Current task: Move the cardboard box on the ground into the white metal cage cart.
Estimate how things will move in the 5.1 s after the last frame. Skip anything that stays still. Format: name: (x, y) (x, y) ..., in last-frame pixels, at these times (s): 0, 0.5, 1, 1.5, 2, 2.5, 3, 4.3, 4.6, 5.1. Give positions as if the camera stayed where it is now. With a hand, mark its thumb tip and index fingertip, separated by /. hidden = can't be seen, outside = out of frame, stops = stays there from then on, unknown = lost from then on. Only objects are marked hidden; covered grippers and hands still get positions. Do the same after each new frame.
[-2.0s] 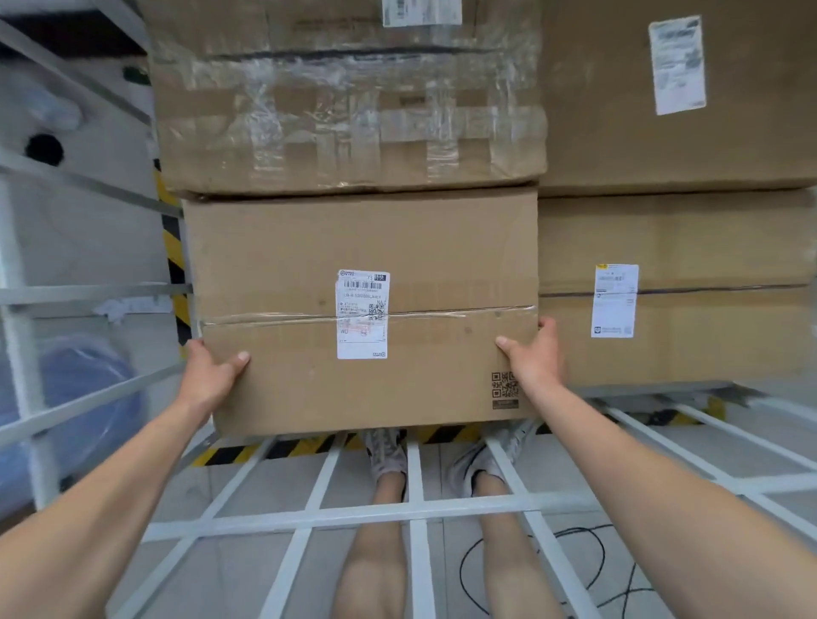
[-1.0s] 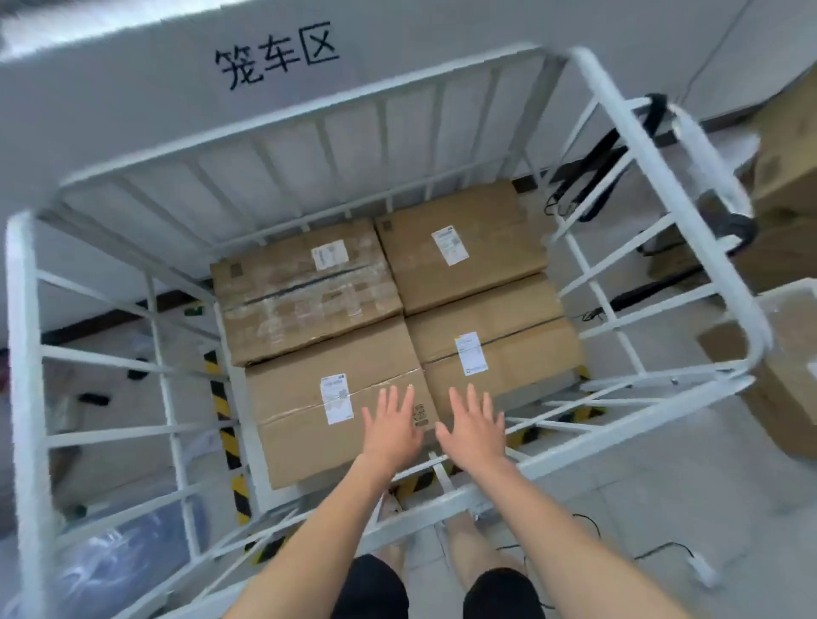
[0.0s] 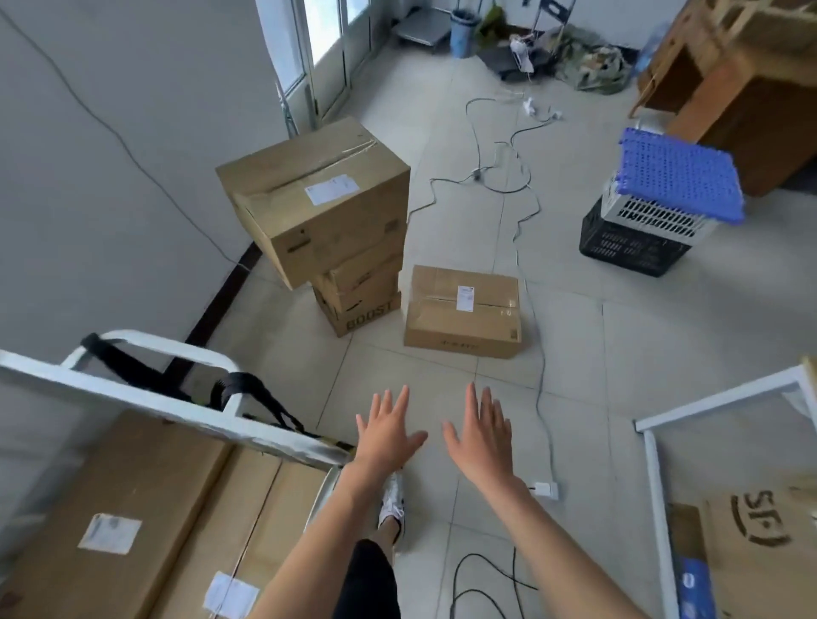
wide creased cardboard box with white label: (462, 310) (462, 310) (462, 310) (462, 310) (459, 308) (466, 313) (512, 275) (354, 483) outside outside
left hand: (424, 430)/(402, 383) (472, 311)/(458, 281) (476, 276)/(461, 259) (449, 307)/(434, 304) (429, 305)/(407, 294) (434, 298)/(417, 294) (473, 259)/(446, 256) outside outside outside
right hand: (446, 420)/(474, 385) (502, 311)/(522, 291) (510, 273)/(517, 263) (495, 317)/(502, 309) (503, 316)/(516, 308) (510, 315)/(528, 317) (566, 269)/(586, 269) (402, 347)/(378, 309) (334, 473)/(314, 414) (147, 519)/(161, 481)

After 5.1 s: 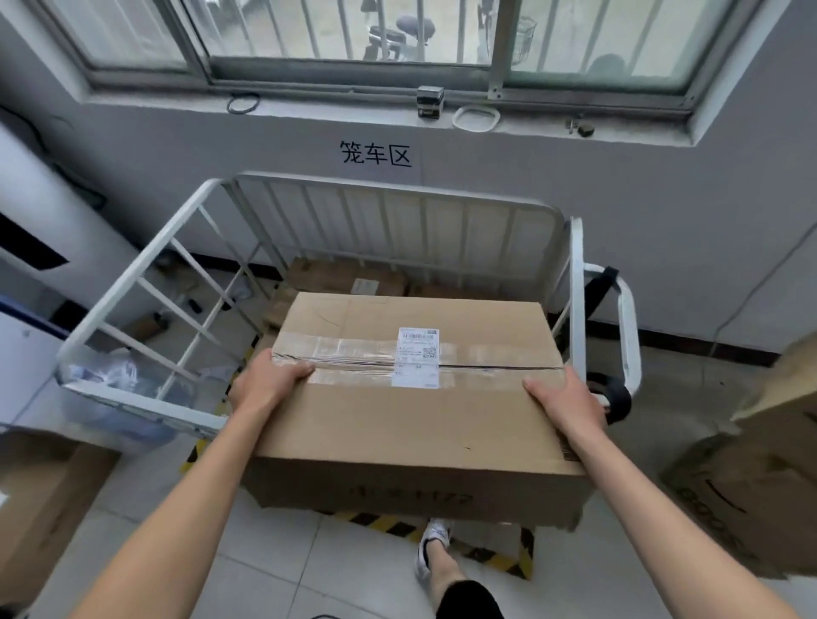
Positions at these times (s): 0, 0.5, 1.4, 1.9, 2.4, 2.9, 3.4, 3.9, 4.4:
wide creased cardboard box with white label: (419, 389) (429, 359) (442, 419) (441, 405) (456, 395) stops
cardboard box marked with red 40: (789, 408) (789, 408) (789, 408) (789, 408) (789, 408) (789, 408) (789, 408) (789, 408) outside
left hand: (312, 359)/(291, 357) (363, 340)/(339, 331) (382, 401)/(365, 391) (396, 381)/(381, 358) (445, 373)/(449, 346) (760, 504)/(794, 460) outside outside outside
right hand: (526, 376)/(546, 373) (501, 373)/(521, 371) (506, 436)/(530, 433) (492, 418)/(519, 410) (479, 385)/(512, 374) (796, 528)/outside outside outside outside

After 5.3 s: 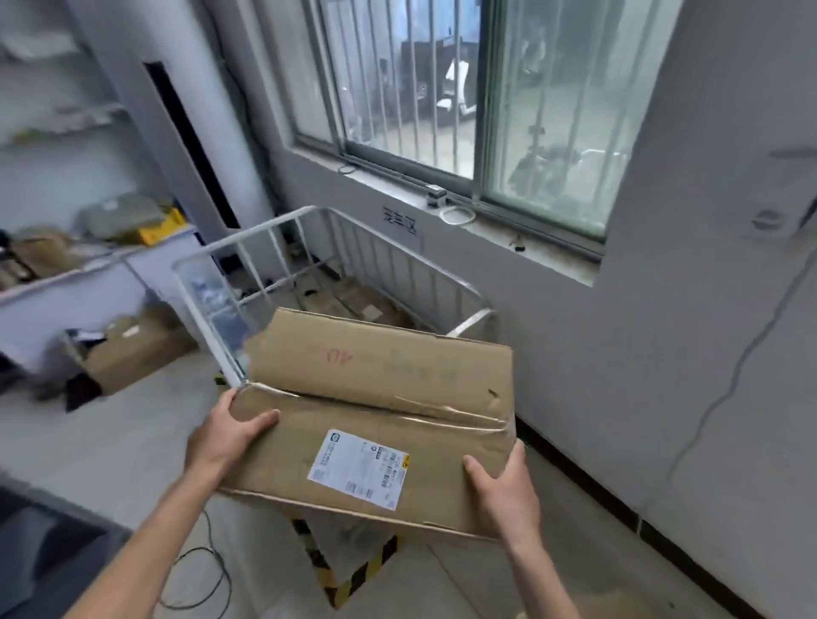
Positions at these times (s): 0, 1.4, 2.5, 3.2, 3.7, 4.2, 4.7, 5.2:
cardboard box marked with red 40: (373, 421) (293, 331) (418, 340) (417, 369) stops
left hand: (279, 410)/(248, 389) (216, 295)/(211, 300) (375, 302)/(373, 300) (378, 330)/(376, 326) (370, 334)/(374, 316) (352, 349)/(370, 331) (349, 529)/(396, 503) outside/(471, 616)
right hand: (467, 454)/(517, 435) (329, 317)/(353, 315) (430, 350)/(450, 356) (426, 381)/(442, 379) (394, 366)/(417, 366) (360, 344)/(386, 347) (350, 543)/(390, 576) outside

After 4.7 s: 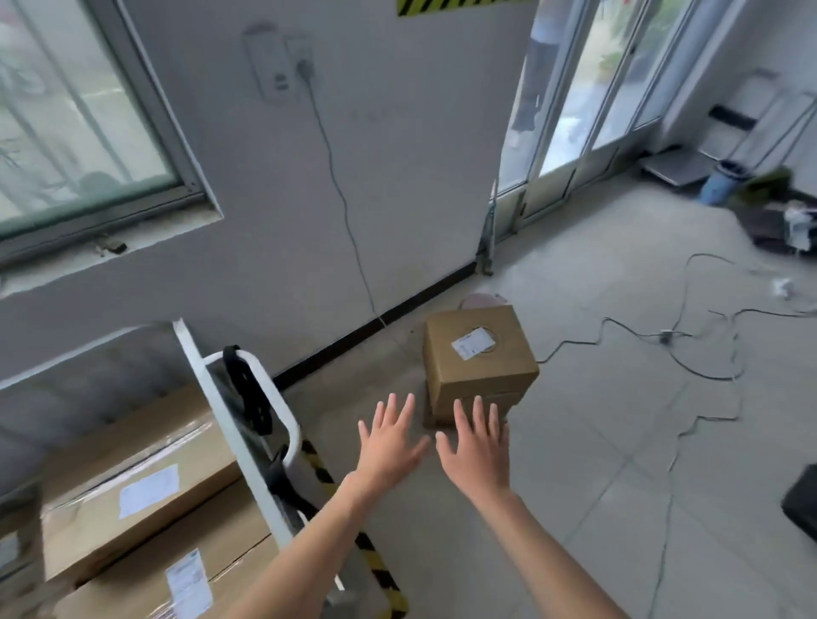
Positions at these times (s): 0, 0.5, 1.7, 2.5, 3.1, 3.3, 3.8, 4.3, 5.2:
square cardboard box with round logo: (480, 355) (480, 355) (479, 343) (390, 445) outside outside outside outside outside
left hand: (429, 435)/(408, 392) (487, 394)/(467, 366) (466, 343)/(447, 354) (432, 516)/(392, 591) outside outside outside outside outside
right hand: (440, 432)/(459, 401) (514, 399)/(528, 374) (514, 335)/(522, 329) (443, 378)/(406, 348) (318, 605)/(290, 545) outside/(223, 591) outside outside outside

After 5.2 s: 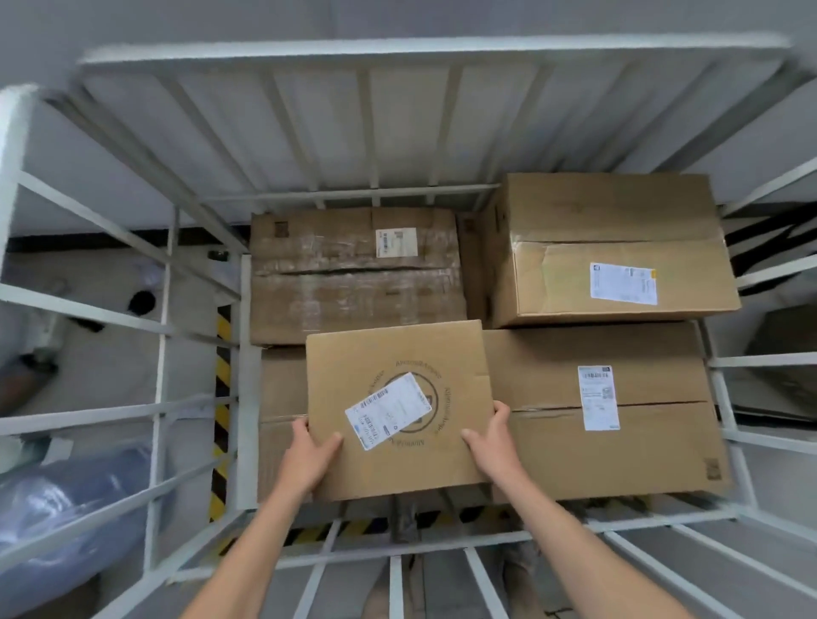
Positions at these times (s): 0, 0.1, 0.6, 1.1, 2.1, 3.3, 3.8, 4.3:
square cardboard box with round logo: (400, 408) (403, 402) (424, 401) stops
left hand: (340, 432)/(315, 421) (343, 424)/(319, 414) (465, 429)/(435, 374) outside outside outside outside outside
right hand: (464, 433)/(488, 406) (467, 428)/(493, 400) (561, 439)/(606, 392) outside outside outside outside outside

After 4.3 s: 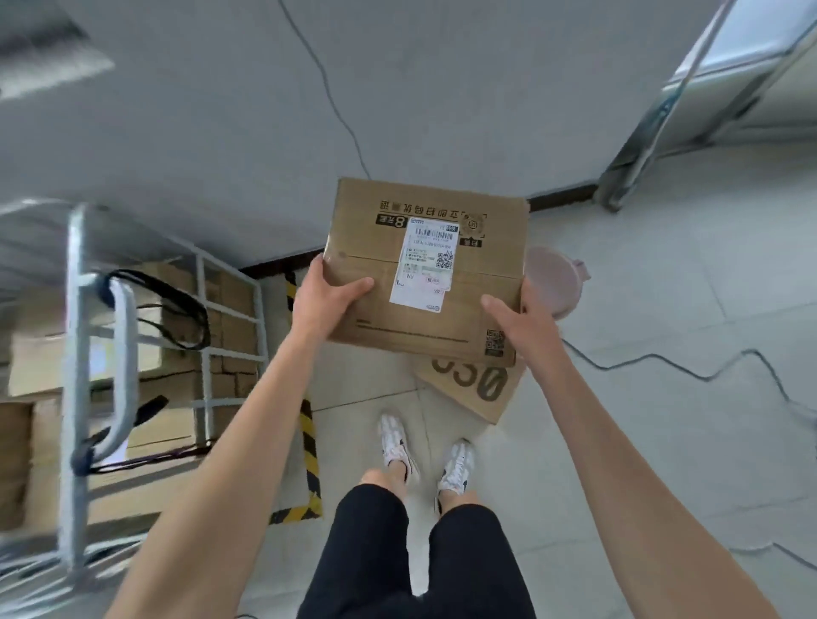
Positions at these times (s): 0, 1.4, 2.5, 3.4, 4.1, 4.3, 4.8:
small SF cardboard box with black print: (426, 271) outside outside outside stops
left hand: (374, 277)/(333, 255) outside outside outside outside outside outside
right hand: (482, 294)/(504, 270) outside outside outside outside outside outside

